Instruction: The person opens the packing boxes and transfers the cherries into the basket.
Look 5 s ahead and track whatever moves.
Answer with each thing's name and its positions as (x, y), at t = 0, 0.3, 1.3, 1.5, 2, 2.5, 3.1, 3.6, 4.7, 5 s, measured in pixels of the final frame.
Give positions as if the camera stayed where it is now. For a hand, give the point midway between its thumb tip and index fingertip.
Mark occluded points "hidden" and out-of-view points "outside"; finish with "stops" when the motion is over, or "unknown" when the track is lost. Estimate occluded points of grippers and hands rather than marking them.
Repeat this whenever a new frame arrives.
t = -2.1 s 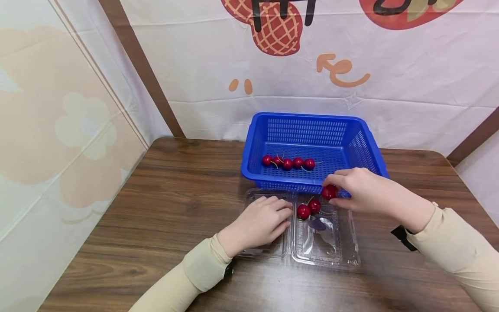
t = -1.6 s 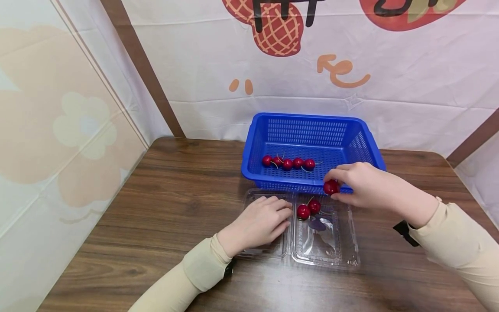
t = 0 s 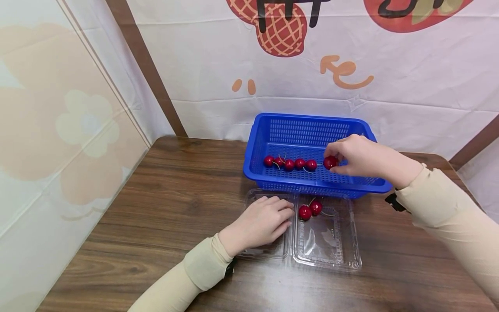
red cherry: (331, 162) (328, 159) (319, 152) (317, 151) (315, 148) (316, 148) (317, 150) (319, 152) (321, 161) (320, 161)
right hand: (318, 167) (316, 163) (308, 155) (306, 154) (304, 151) (305, 151) (307, 153) (308, 155) (312, 162) (312, 163)

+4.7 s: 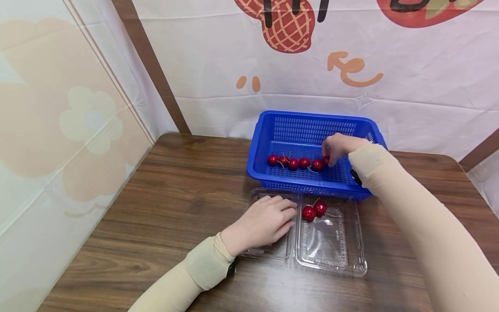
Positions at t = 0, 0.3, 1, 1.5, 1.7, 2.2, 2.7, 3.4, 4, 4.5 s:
right hand: (317, 162) (317, 162) (314, 163) (312, 164) (312, 164) (314, 163) (314, 157) (315, 151) (317, 157) (319, 174)

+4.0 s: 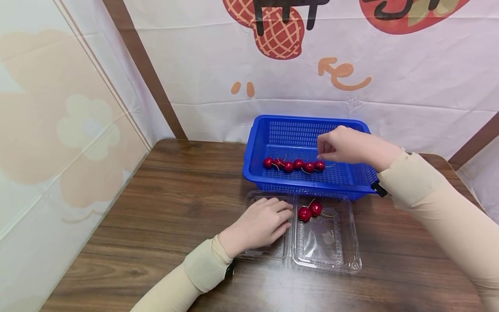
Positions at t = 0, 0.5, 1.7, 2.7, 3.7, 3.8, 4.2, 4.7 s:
right hand: (310, 158) (311, 174) (308, 207) (295, 214) (297, 224) stops

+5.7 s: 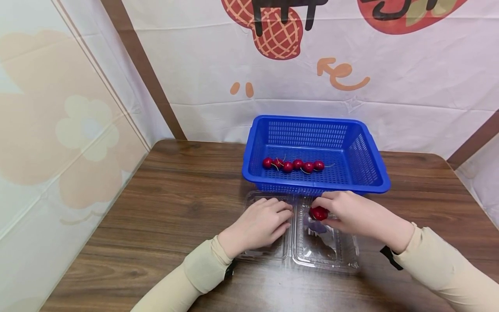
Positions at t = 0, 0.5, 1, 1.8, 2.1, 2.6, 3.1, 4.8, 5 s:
red cherry: (320, 213) (325, 208) (326, 197) (327, 173) (324, 167) (321, 157) (319, 150) (331, 152) (331, 152)
right hand: (306, 216) (311, 211) (313, 199) (313, 176) (311, 170) (308, 160) (308, 154) (321, 154) (321, 155)

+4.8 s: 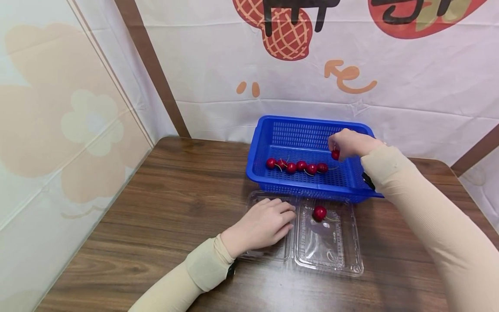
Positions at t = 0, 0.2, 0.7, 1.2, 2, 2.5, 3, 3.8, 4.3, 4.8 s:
red cherry: (336, 154) (336, 155) (334, 160) (331, 164) (329, 168) stops
right hand: (326, 156) (327, 156) (325, 162) (323, 166) (320, 170) (320, 170) (320, 170) (317, 161) stops

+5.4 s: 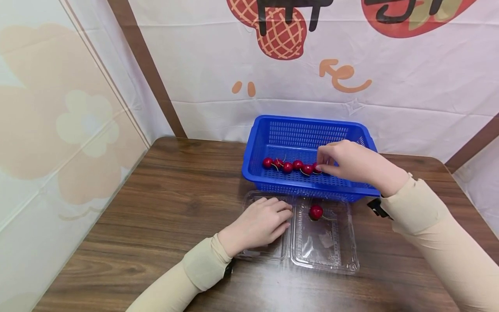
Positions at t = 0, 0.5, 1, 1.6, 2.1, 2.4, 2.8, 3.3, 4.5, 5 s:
right hand: (309, 169) (309, 181) (305, 196) (308, 207) (310, 213) (309, 214) (303, 211) (303, 216) stops

